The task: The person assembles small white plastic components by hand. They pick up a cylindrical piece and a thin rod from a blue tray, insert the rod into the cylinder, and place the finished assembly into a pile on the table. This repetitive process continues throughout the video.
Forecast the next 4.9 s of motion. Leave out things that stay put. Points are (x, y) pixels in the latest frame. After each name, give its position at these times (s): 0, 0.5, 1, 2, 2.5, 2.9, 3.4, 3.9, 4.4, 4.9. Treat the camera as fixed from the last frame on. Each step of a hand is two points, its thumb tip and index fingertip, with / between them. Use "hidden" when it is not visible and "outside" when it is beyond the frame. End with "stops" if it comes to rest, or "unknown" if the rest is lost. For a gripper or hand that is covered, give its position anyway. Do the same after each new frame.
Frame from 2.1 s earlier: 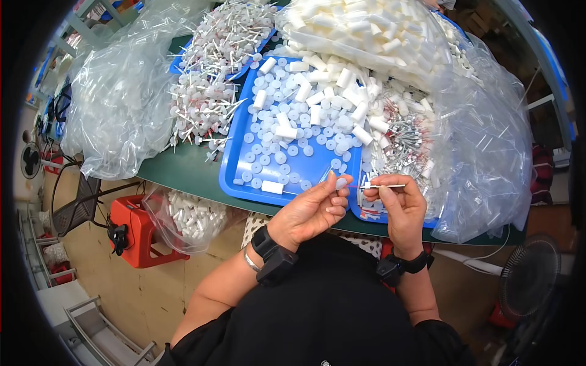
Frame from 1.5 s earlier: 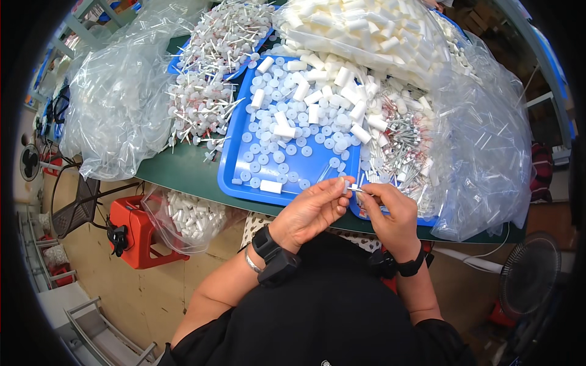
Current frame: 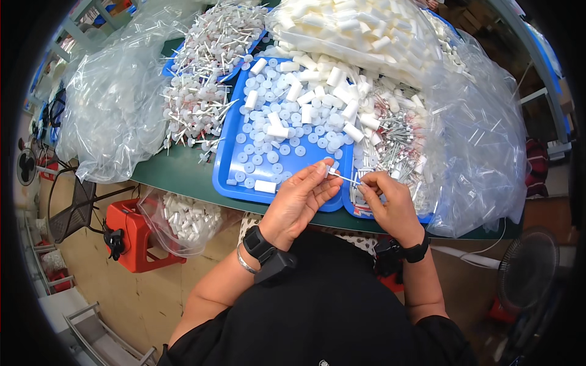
translucent plastic disc cap: (329, 170) (340, 184) (336, 183) hidden hidden hidden hidden hidden hidden hidden
thin white rod with metal tip: (343, 178) (351, 187) (344, 187) hidden hidden hidden hidden hidden hidden hidden
translucent plastic disc cap: hidden hidden hidden hidden hidden hidden (317, 166) (322, 172) (319, 175) (329, 178)
thin white rod with metal tip: hidden hidden hidden hidden (393, 163) (373, 176) (353, 184) (353, 184) (349, 187) (345, 188)
left hand: (319, 167)/(331, 164) (335, 182)/(347, 177) (334, 182)/(344, 179) (284, 169)/(292, 157) (274, 163)/(281, 151) (278, 157)/(278, 146) (310, 162)/(317, 160) (314, 170)/(325, 166) (310, 161)/(324, 160) (321, 171)/(332, 169)
right hand: (363, 190)/(367, 183) (355, 187)/(352, 188) (344, 196)/(349, 190) (390, 165)/(388, 157) (389, 170)/(393, 162) (370, 180)/(374, 175) (356, 191)/(359, 185) (355, 191)/(360, 186) (351, 192)/(355, 187) (350, 194)/(353, 190)

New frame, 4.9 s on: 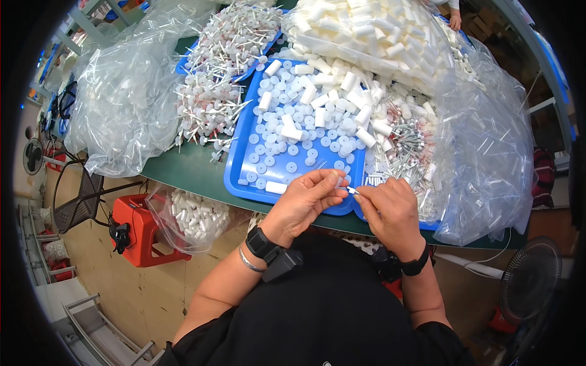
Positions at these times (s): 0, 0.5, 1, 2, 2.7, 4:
translucent plastic disc cap: (341, 182) (349, 184) (344, 183) (334, 171) (342, 177) hidden
thin white rod with metal tip: (356, 192) (357, 187) (352, 191) (351, 179) (355, 184) hidden
left hand: (333, 174)/(343, 173) (342, 183)/(353, 188) (336, 179)/(347, 180) (327, 169)/(337, 166) (337, 175)/(346, 170) (298, 177)/(300, 165)
right hand: (360, 198)/(364, 195) (357, 197)/(355, 195) (356, 198)/(356, 193) (378, 186)/(378, 177) (366, 190)/(367, 186) (402, 172)/(404, 167)

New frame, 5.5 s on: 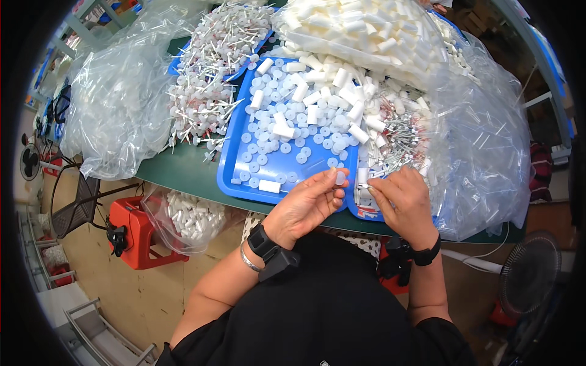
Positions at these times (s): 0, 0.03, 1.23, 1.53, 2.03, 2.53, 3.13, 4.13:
translucent plastic disc cap: (340, 178) (339, 178) (351, 186) (349, 183) (326, 168) (328, 169) (331, 169) (342, 182)
thin white rod with metal tip: (368, 186) (368, 186) (361, 189) (356, 186) (341, 177) (343, 177) (347, 176) (352, 187)
left hand: (330, 169)/(346, 173) (330, 169)/(346, 173) (343, 182)/(352, 180) (343, 184)/(354, 181) (316, 165)/(326, 164) (319, 167)/(328, 165) (323, 166)/(333, 165) (338, 182)/(348, 175)
right hand: (376, 191)/(377, 185) (375, 191)/(377, 186) (365, 196)/(368, 192) (358, 192)/(360, 190) (388, 182)/(387, 179) (387, 177)/(384, 173) (375, 186)/(373, 181) (357, 192)/(354, 190)

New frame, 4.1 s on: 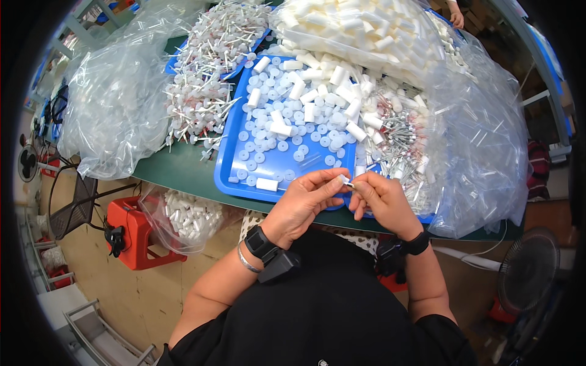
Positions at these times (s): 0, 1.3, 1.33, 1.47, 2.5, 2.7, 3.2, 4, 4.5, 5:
translucent plastic disc cap: hidden hidden hidden hidden (341, 182) (342, 182) (342, 181) (331, 170) stops
thin white rod with metal tip: hidden hidden hidden (412, 165) (381, 177) (378, 181) (357, 185) (346, 181) (344, 182) (344, 177)
left hand: (336, 179)/(346, 173) (295, 177)/(295, 173) (295, 178)/(294, 174) (297, 180)/(296, 176) (330, 175)/(346, 177) (330, 176)/(346, 176) (336, 178)/(346, 177) (321, 168)/(334, 170) (321, 167)/(334, 174) (320, 165)/(331, 169)
right hand: (355, 190)/(352, 188) (405, 171)/(402, 164) (406, 171)/(403, 163) (405, 169)/(404, 162) (374, 182)/(373, 174) (371, 184)/(371, 177) (361, 186)/(362, 179) (384, 177)/(377, 170) (383, 181)/(382, 183) (375, 187)/(377, 183)

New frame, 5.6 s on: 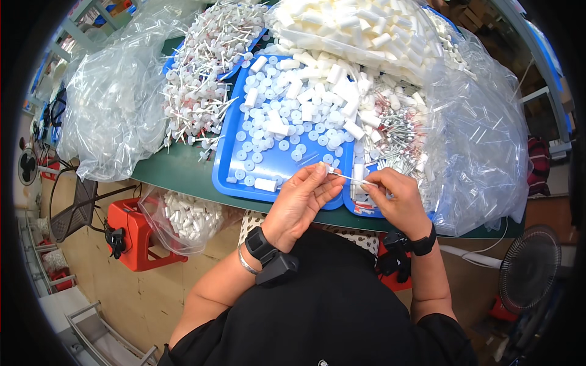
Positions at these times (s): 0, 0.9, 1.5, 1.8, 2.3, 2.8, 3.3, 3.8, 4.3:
translucent plastic disc cap: (327, 168) (338, 178) hidden hidden hidden hidden hidden hidden hidden
translucent plastic disc cap: hidden hidden hidden (302, 163) (345, 180) (340, 180) (344, 185) (346, 189) (333, 174)
thin white rod with metal tip: hidden hidden hidden hidden (388, 174) (379, 179) (358, 186) (352, 192) (346, 191)
left hand: (319, 165)/(327, 169) (330, 175)/(339, 171) (287, 165)/(289, 147) (298, 168)/(303, 153) (337, 181)/(350, 172) (327, 176)/(341, 176) (336, 183)/(346, 180) (340, 190)/(351, 187) (323, 170)/(336, 176)
right hand: (368, 187)/(371, 183) (354, 183)/(344, 187) (403, 170)/(397, 166) (401, 167)/(400, 163) (384, 178)/(383, 170) (375, 181)/(375, 175) (363, 192)/(365, 184) (355, 194)/(355, 206) (388, 169)/(392, 168)

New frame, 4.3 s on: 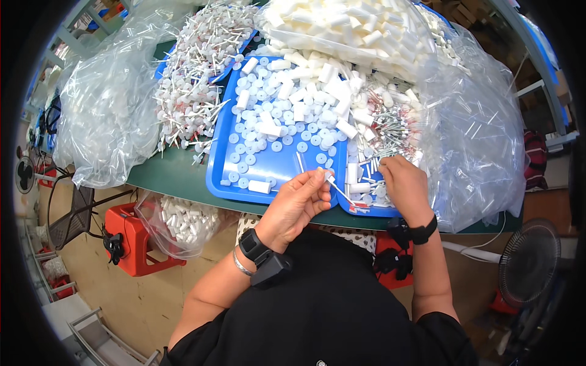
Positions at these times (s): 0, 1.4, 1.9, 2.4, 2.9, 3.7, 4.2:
translucent plastic disc cap: hidden hidden hidden hidden hidden (312, 180) (332, 191)
thin white rod with metal tip: hidden hidden hidden hidden hidden (391, 172) (376, 174)
left hand: (316, 170)/(330, 176) (328, 177)/(340, 175) (328, 182)/(340, 182) (174, 85)/(202, 82) (264, 166)/(262, 149) (307, 166)/(318, 171) (324, 177)/(339, 183)
right hand: (383, 167)/(387, 166) (355, 188)/(351, 190) (342, 194)/(346, 190) (397, 172)/(397, 164) (415, 175)/(410, 165) (385, 176)/(382, 168) (371, 178)/(368, 170)

